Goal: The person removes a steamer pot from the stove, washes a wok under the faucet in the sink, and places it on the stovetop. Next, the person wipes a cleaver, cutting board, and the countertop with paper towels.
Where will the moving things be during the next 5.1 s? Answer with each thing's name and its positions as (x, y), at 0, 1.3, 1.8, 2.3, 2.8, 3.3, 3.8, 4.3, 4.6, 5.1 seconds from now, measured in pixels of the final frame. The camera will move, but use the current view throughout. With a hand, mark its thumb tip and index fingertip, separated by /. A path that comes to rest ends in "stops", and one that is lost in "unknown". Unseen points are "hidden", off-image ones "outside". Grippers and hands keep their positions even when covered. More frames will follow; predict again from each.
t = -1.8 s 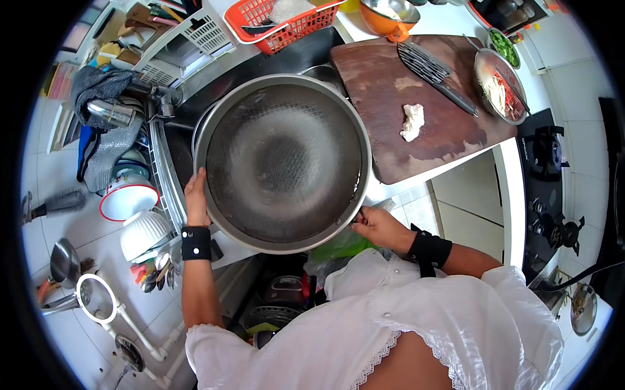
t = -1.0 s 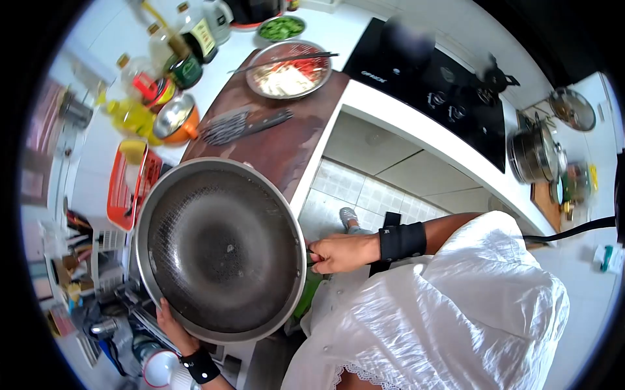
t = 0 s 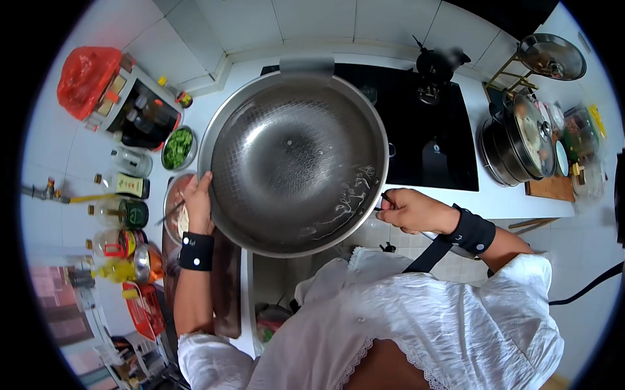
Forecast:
large steel wok: (293, 162) (298, 86) (292, 74) stops
crumpled white paper towel: (204, 304) (204, 304) (204, 304) (204, 304) (204, 304) (204, 304) (204, 304) (196, 298) (176, 293) (178, 294)
pair of dark chopsticks: (172, 212) (172, 212) (172, 212) (172, 212) (172, 212) (172, 212) (172, 212) (172, 215) (177, 210) (186, 202)
left hand: (209, 174)/(215, 167) (221, 71)/(227, 77) (236, 205)/(232, 197) (282, 288)/(280, 281) (241, 286)/(252, 276) (227, 265)/(226, 259) (215, 303)/(208, 297) (198, 305)/(195, 300) (179, 297)/(179, 296) (193, 299)/(189, 293)
right hand: (379, 216)/(390, 218) (347, 102)/(356, 103) (370, 115)/(375, 105) (364, 122)/(371, 113) (401, 13)/outside (247, 219)/(242, 210) (196, 205)/(187, 195) (191, 202)/(192, 199) (199, 201)/(198, 196) (246, 190)/(250, 187)

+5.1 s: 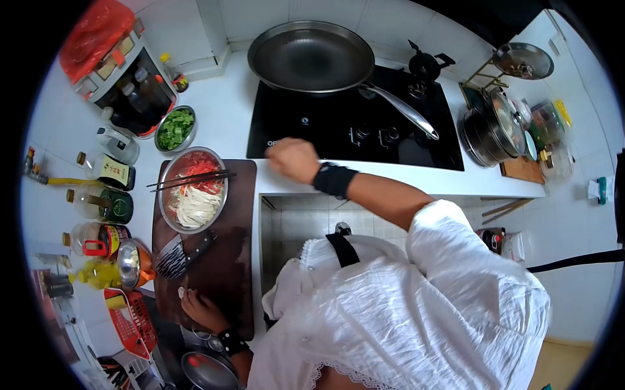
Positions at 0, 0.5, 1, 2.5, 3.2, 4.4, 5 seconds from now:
crumpled white paper towel: (182, 292) (194, 295) (194, 295) (177, 295) (173, 283) (192, 261) (193, 254)
cleaver with striped blade: (181, 256) (181, 256) (181, 256) (181, 256) (181, 256) (210, 259) (209, 257)
pair of dark chopsticks: (193, 179) (193, 179) (193, 179) (180, 184) (221, 180) (226, 261) (223, 259)
left hand: (200, 297)/(194, 291) (248, 302)/(245, 297) (255, 305)/(253, 300) (185, 300)/(185, 297) (182, 286)/(181, 283) (205, 268)/(202, 266) (199, 262)/(199, 259)
right hand: (273, 160)/(277, 157) (363, 135)/(362, 122) (364, 136)/(361, 122) (208, 187)/(201, 175) (215, 198)/(218, 191) (245, 256)/(235, 246) (244, 258)/(234, 247)

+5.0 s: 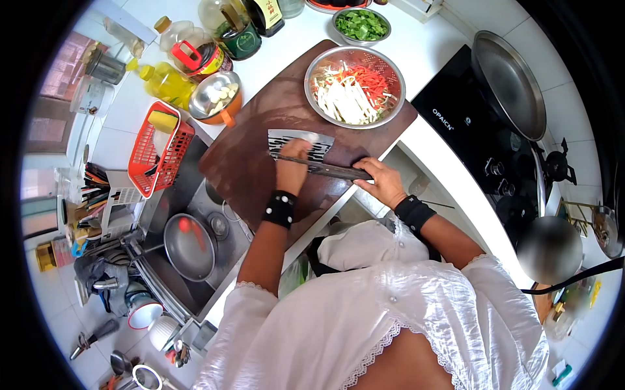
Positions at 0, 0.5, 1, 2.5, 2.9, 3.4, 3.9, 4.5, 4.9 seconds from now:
crumpled white paper towel: (311, 139) (264, 133) (240, 142) (364, 175) (270, 143) (309, 176) (302, 195) (233, 171) (216, 205)
cleaver with striped blade: (314, 153) (312, 157) (307, 146) (379, 115) (364, 125) (336, 137) (292, 184) (295, 186) (262, 162)
pair of dark chopsticks: (324, 166) (325, 165) (310, 166) (462, 115) (448, 112) (410, 112) (327, 144) (347, 143) (362, 147)
left hand: (306, 150)/(309, 148) (254, 139)/(257, 136) (244, 150)/(240, 143) (356, 188)/(361, 183) (265, 153)/(267, 147) (301, 191)/(307, 185) (298, 215)/(298, 204) (227, 183)/(226, 178) (215, 214)/(211, 212)
right hand: (358, 183)/(357, 166) (359, 182)/(359, 168) (358, 186)/(357, 169) (421, 193)/(427, 166) (413, 198)/(411, 176) (394, 201)/(388, 184) (346, 195)/(343, 208) (361, 196)/(355, 208) (304, 182)/(301, 192)

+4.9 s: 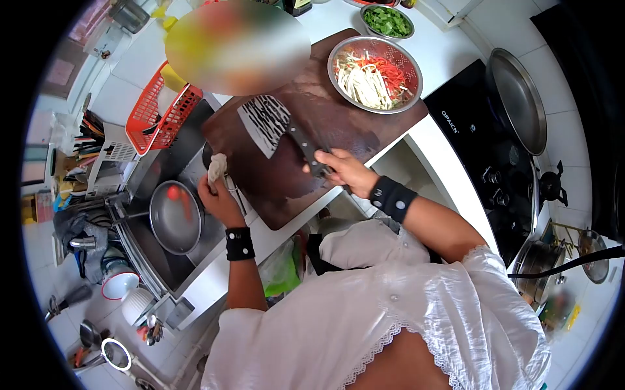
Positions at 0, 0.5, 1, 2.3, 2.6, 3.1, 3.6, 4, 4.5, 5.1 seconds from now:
crumpled white paper towel: (217, 169) (290, 166) (333, 140) (401, 114) (367, 61) (343, 38) (409, 165) (431, 243) (350, 327) (207, 276)
cleaver with striped blade: (275, 129) (333, 172) stops
pair of dark chopsticks: (379, 129) (394, 137) (429, 77) (506, 175) (508, 183) (512, 184) (513, 177) (517, 167) (512, 165) (396, 171)
steel colander of sliced vegetables: (375, 74) (375, 74) (383, 78) (477, 149) (480, 156) (484, 156) (480, 149) (475, 157) (464, 145) (448, 149)
left hand: (214, 178)/(210, 175) (283, 179)/(281, 172) (321, 148)/(324, 139) (384, 105)/(385, 103) (368, 72)/(373, 73) (348, 46)/(350, 42) (402, 152)/(409, 150) (421, 240)/(425, 234) (340, 333)/(337, 322) (204, 275)/(201, 272)
right hand: (318, 152)/(312, 163) (380, 132)/(379, 139) (410, 105)/(407, 110) (484, 196)/(483, 200) (485, 205)/(485, 209) (489, 206)/(487, 209) (489, 200)/(487, 203) (494, 196)/(495, 199) (495, 184)/(490, 184) (419, 216)/(422, 201)

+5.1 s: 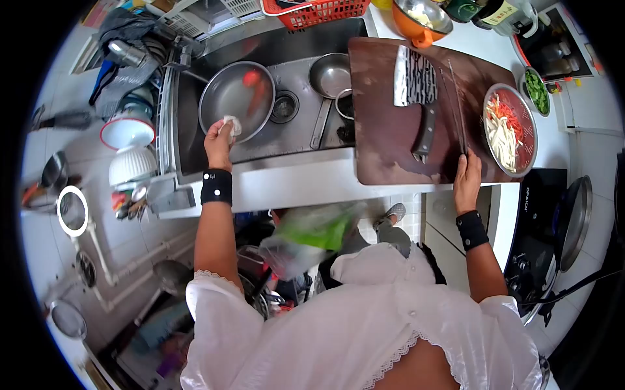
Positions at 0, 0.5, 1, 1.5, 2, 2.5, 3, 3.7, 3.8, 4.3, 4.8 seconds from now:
crumpled white paper towel: (231, 127) (233, 122) (234, 119) (235, 116) hidden hidden hidden (508, 315) (507, 326) (483, 363) outside
pair of dark chopsticks: (458, 109) (455, 93) (454, 93) (454, 92) (453, 92) (455, 89) hidden hidden hidden hidden hidden
left hand: (230, 122)/(228, 120) (253, 132)/(252, 125) (246, 126)/(247, 121) (231, 108)/(233, 111) (215, 108)/(218, 110) (203, 92)/(211, 95) (279, 43)/(287, 47) (499, 296)/(502, 287) (498, 309)/(503, 300) (480, 352)/(481, 351) (455, 389)/(456, 388)
right hand: (463, 157)/(468, 149) (454, 134)/(460, 128) (452, 130)/(455, 129) (454, 131)/(456, 131) (453, 132)/(455, 131) (455, 134)/(461, 128) (413, 114)/(421, 110) (503, 306)/(499, 307) (501, 317)/(498, 318) (475, 355)/(476, 353) outside

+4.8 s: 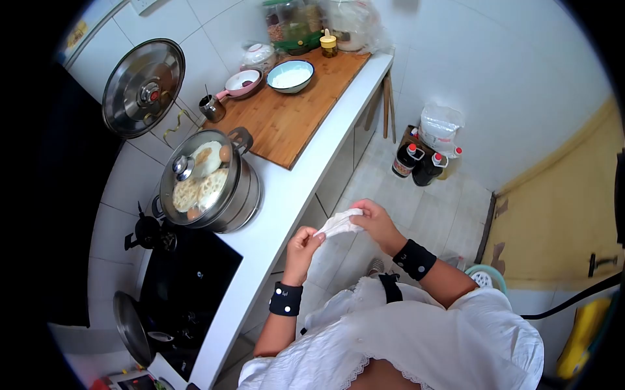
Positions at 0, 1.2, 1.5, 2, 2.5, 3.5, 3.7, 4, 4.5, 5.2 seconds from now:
crumpled white paper towel: (340, 223) (320, 89) (322, 63) (335, 61) (300, 57) (290, 58) stops
blue-rimmed bowl of flour: (291, 76) (291, 76) (291, 76) (290, 76) (286, 96) (291, 92) (289, 86) (284, 91) (285, 90) (294, 95)
left hand: (322, 236)/(320, 238) (320, 88)/(323, 90) (334, 64)/(328, 62) (294, 79)/(288, 84) (292, 101)/(284, 105) (296, 99)/(287, 104) (294, 93)/(284, 97) (288, 96)/(276, 101) (286, 94)/(277, 99) (297, 101)/(298, 105)
right hand: (351, 218)/(349, 210) (320, 92)/(319, 98) (326, 61)/(323, 64) (336, 72)/(333, 61) (303, 68)/(298, 62) (294, 64)/(292, 74) (296, 58)/(291, 69) (292, 64)/(288, 76) (293, 65)/(291, 76) (298, 70)/(298, 79)

